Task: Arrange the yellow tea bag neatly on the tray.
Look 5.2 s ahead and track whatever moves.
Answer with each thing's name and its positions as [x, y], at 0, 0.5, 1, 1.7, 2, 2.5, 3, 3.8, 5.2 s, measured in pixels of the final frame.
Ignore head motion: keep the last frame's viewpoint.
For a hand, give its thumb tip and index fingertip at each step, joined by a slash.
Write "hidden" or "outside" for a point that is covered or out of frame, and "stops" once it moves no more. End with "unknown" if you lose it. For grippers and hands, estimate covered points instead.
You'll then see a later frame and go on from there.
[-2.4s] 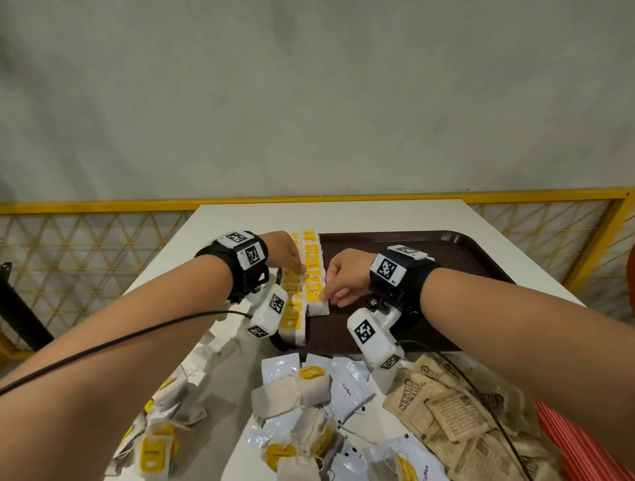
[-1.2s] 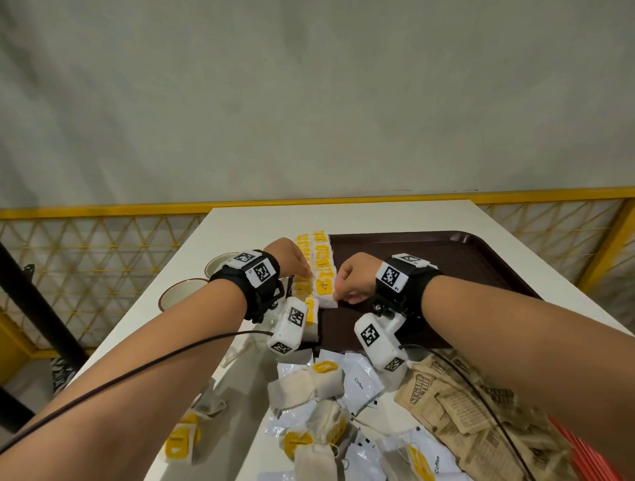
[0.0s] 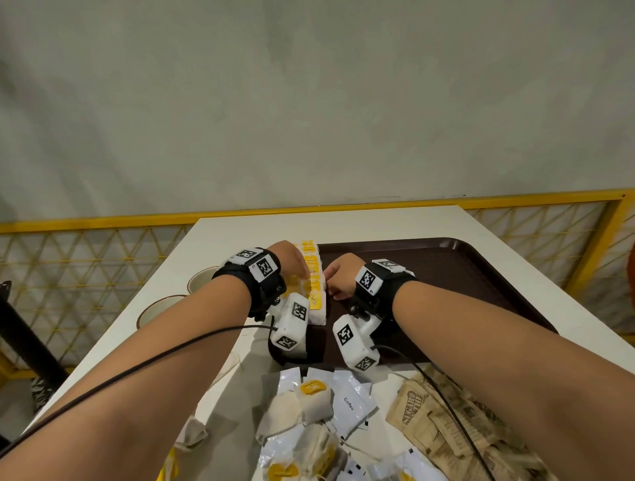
yellow-tagged tea bag: [316, 399] [316, 399] [316, 399] [316, 399] [316, 399] [316, 399] [316, 399] [316, 399] [316, 354]
yellow-tagged tea bag: [395, 476] [395, 476] [395, 476] [395, 476] [395, 476] [395, 476] [395, 476] [395, 476] [364, 434]
right hand: [330, 289]/[320, 289] [326, 285]/[326, 281] [325, 282]/[325, 285] [320, 290]/[321, 285] [326, 288]/[325, 285] [322, 304]/[328, 296] [319, 318]/[326, 306] [319, 293]/[321, 270] [371, 463]/[357, 445]

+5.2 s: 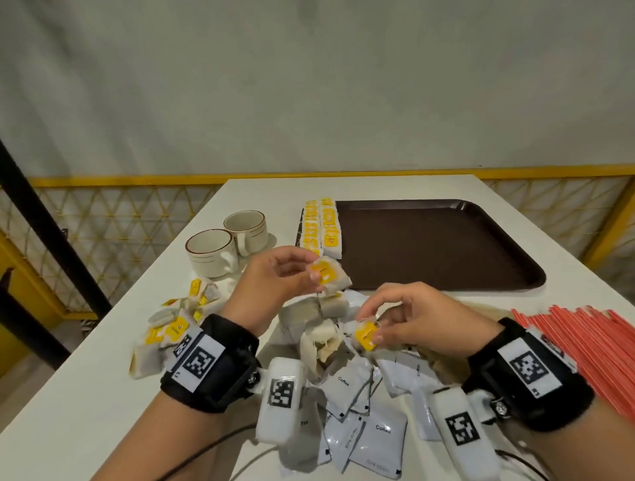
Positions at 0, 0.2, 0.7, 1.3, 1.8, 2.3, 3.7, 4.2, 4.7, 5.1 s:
yellow-tagged tea bag: [329, 274] [323, 271] [320, 273] [346, 319] [294, 265] [306, 278] hidden hidden hidden hidden
yellow-tagged tea bag: [366, 336] [362, 322] [382, 286] [345, 295] [291, 251] [307, 265] hidden hidden hidden hidden
bunch of yellow-tagged tea bags: [321, 345] [321, 345] [321, 345] [321, 345] [321, 345] [338, 309] [355, 291] [353, 293] [346, 306] [342, 298]
left hand: [316, 277]/[318, 264] [309, 277]/[318, 274] [310, 274]/[314, 264] [338, 289]/[345, 281] [288, 255]/[288, 247] [298, 265]/[306, 258] [339, 300]/[344, 297] [336, 292]/[343, 294] [344, 303]/[339, 276] [339, 291]/[336, 289]
right hand: [368, 339]/[358, 323] [368, 333]/[373, 327] [386, 290]/[384, 265] [351, 310]/[341, 263] [340, 343]/[330, 315] [342, 295]/[341, 291] [372, 268]/[371, 267] [376, 273]/[376, 263] [353, 298]/[356, 284] [355, 288]/[364, 284]

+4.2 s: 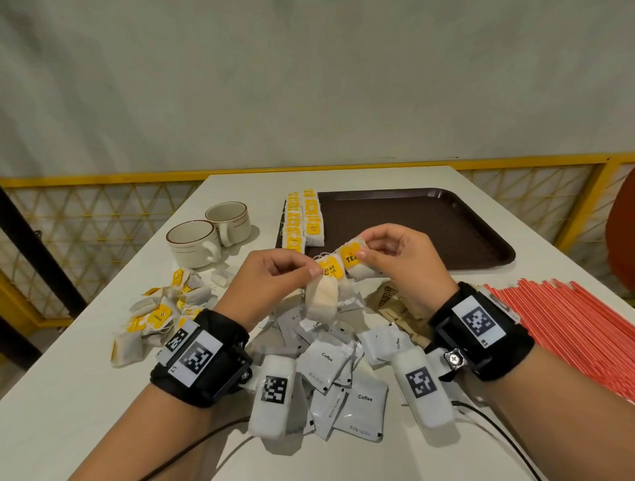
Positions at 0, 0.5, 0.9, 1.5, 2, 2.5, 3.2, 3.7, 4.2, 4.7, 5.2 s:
bunch of yellow-tagged tea bags: [334, 275] [328, 287] [324, 280] [330, 274] [310, 268] [284, 240] [257, 232] [258, 234] [257, 235] [323, 227] [324, 236]
yellow-tagged tea bag: hidden hidden hidden hidden hidden [315, 287] [307, 281] [307, 304] [338, 295] [373, 285] [373, 285]
yellow-tagged tea bag with loose string: hidden hidden hidden hidden hidden hidden hidden hidden [310, 283] [347, 236] [323, 249]
left hand: [317, 270]/[323, 271] [326, 281]/[319, 255] [320, 270]/[317, 268] [320, 269]/[314, 273] [312, 259]/[308, 259] [278, 240]/[275, 228] [250, 230]/[252, 220] [253, 232]/[253, 222] [252, 233]/[252, 223] [322, 227]/[322, 215] [320, 233]/[319, 225]
right hand: [356, 251]/[355, 242] [333, 275]/[336, 263] [335, 266]/[344, 262] [357, 267]/[350, 245] [317, 260]/[301, 225] [329, 220]/[314, 206] [303, 273]/[293, 270] [284, 298]/[285, 287] [316, 267]/[301, 257] [345, 231]/[344, 230] [334, 220]/[335, 219]

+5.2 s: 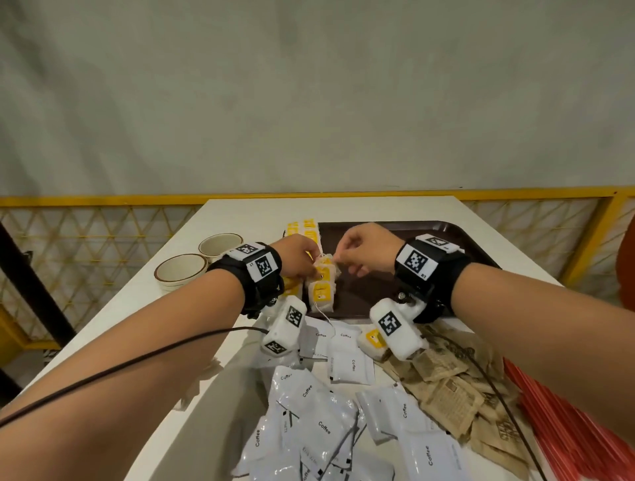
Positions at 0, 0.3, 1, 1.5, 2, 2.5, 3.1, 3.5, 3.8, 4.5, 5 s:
left hand: [320, 272]/[318, 264] [312, 277]/[319, 266] [312, 272]/[315, 268] [307, 271]/[309, 268] [302, 272]/[307, 268] [302, 267]/[306, 269] [304, 265]/[299, 266] [304, 269]/[303, 269] [302, 265]/[299, 268] [304, 258]/[307, 254] [314, 257]/[318, 260]
right hand: [334, 260]/[336, 258] [339, 270]/[332, 262] [325, 264]/[323, 267] [326, 272]/[321, 272] [330, 283]/[329, 276] [328, 282]/[331, 274] [331, 275]/[331, 275] [329, 290]/[332, 283] [337, 278]/[338, 275] [335, 279]/[328, 276] [327, 273]/[331, 267]

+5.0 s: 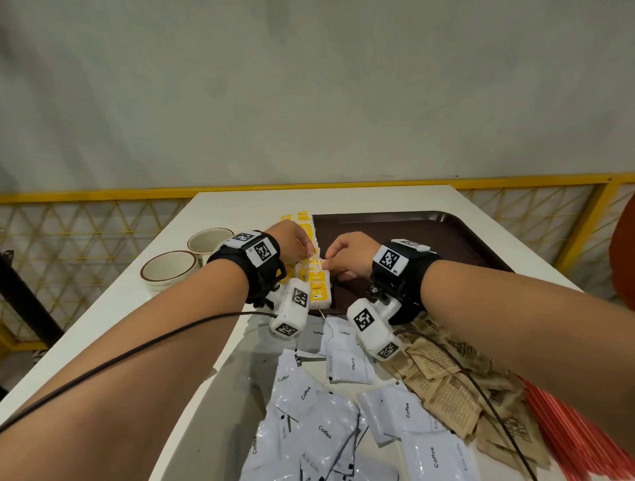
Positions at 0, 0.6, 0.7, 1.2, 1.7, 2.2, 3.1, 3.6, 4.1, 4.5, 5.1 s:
bunch of yellow-tagged tea bags: [316, 275] [318, 271] [318, 271] [319, 267] [321, 262] [322, 253] [309, 254] [317, 256] [320, 254] [314, 257] [314, 262]
yellow-tagged tea bag with loose string: [319, 296] [319, 296] [319, 296] [319, 296] [319, 296] [319, 296] [319, 296] [319, 296] [319, 296] [319, 296] [343, 287]
left hand: [309, 251]/[313, 254] [309, 253]/[307, 253] [304, 252]/[305, 251] [307, 260]/[313, 256] [314, 254]/[310, 260] [302, 240]/[301, 243] [306, 243]/[296, 246] [311, 261]/[309, 253] [315, 255]/[316, 246] [311, 258]/[303, 251] [310, 260]/[303, 258]
right hand: [323, 268]/[327, 261] [332, 237]/[326, 238] [332, 239]/[326, 240] [329, 227]/[323, 226] [340, 221]/[335, 223] [332, 244]/[327, 236] [326, 262]/[320, 248] [336, 251]/[325, 248] [328, 244]/[327, 244] [321, 245]/[314, 246] [346, 288]/[341, 279]

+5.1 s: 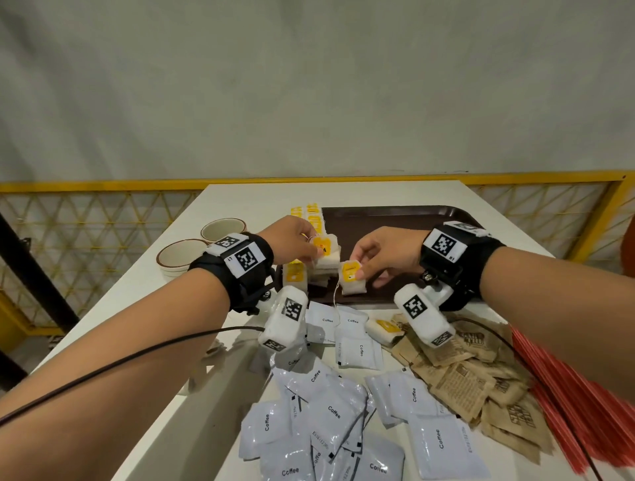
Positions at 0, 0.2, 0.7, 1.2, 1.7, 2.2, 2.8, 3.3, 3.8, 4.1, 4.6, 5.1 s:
bunch of yellow-tagged tea bags: [324, 252] [325, 270] [319, 265] [322, 269] [322, 266] [322, 261] [320, 261] [320, 265] [321, 259] [320, 265] stops
yellow-tagged tea bag with loose string: [352, 277] [354, 277] [335, 284] [325, 285] [326, 285] [326, 285] [326, 285] [326, 285] [326, 285] [326, 285] [325, 291] [321, 288]
left hand: [321, 250]/[314, 248] [321, 267]/[319, 255] [314, 258]/[310, 248] [313, 264]/[316, 264] [306, 249]/[303, 246] [309, 242]/[302, 243] [312, 238]/[303, 238] [318, 247]/[309, 248] [319, 250]/[313, 249] [316, 253]/[312, 253] [324, 276]/[319, 253] [321, 276]/[320, 255]
right hand: [355, 278]/[351, 269] [359, 275]/[353, 270] [327, 272]/[336, 263] [327, 287]/[338, 281] [331, 265]/[334, 254] [328, 252]/[330, 240] [324, 268]/[329, 256] [328, 275]/[334, 263] [323, 258]/[336, 253] [317, 270]/[331, 260] [320, 289]/[333, 275] [315, 292]/[323, 285]

